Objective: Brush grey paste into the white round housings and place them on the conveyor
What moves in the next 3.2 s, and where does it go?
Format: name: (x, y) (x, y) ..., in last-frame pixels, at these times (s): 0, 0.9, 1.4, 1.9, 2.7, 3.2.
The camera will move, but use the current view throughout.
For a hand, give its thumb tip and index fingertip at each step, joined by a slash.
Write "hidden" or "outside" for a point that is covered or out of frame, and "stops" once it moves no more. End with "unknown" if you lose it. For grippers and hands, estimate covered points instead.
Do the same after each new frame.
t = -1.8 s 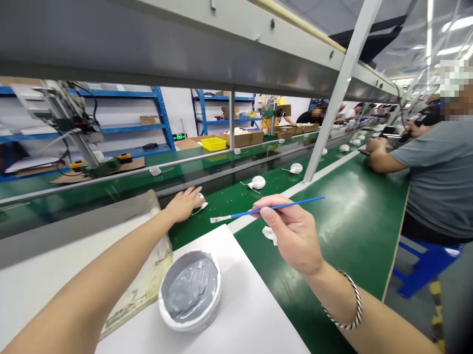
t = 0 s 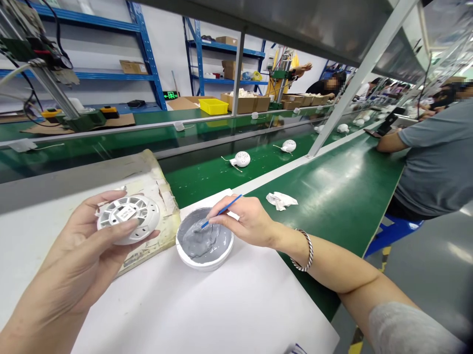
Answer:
blue paintbrush: (219, 213) (218, 201) (219, 211) (218, 202) (224, 192) (218, 206)
white round housing: (128, 218) (117, 223) (121, 223) (119, 223) (130, 227) (125, 227)
left hand: (143, 221)/(123, 193) (92, 196)/(111, 197) (105, 200)/(115, 197) (103, 201)/(113, 197) (116, 204)/(125, 197) (115, 207)/(120, 201)
right hand: (210, 220)/(210, 224) (225, 186)/(227, 193) (209, 216)/(212, 219) (224, 189)/(226, 196) (227, 185)/(233, 188) (208, 210)/(213, 213)

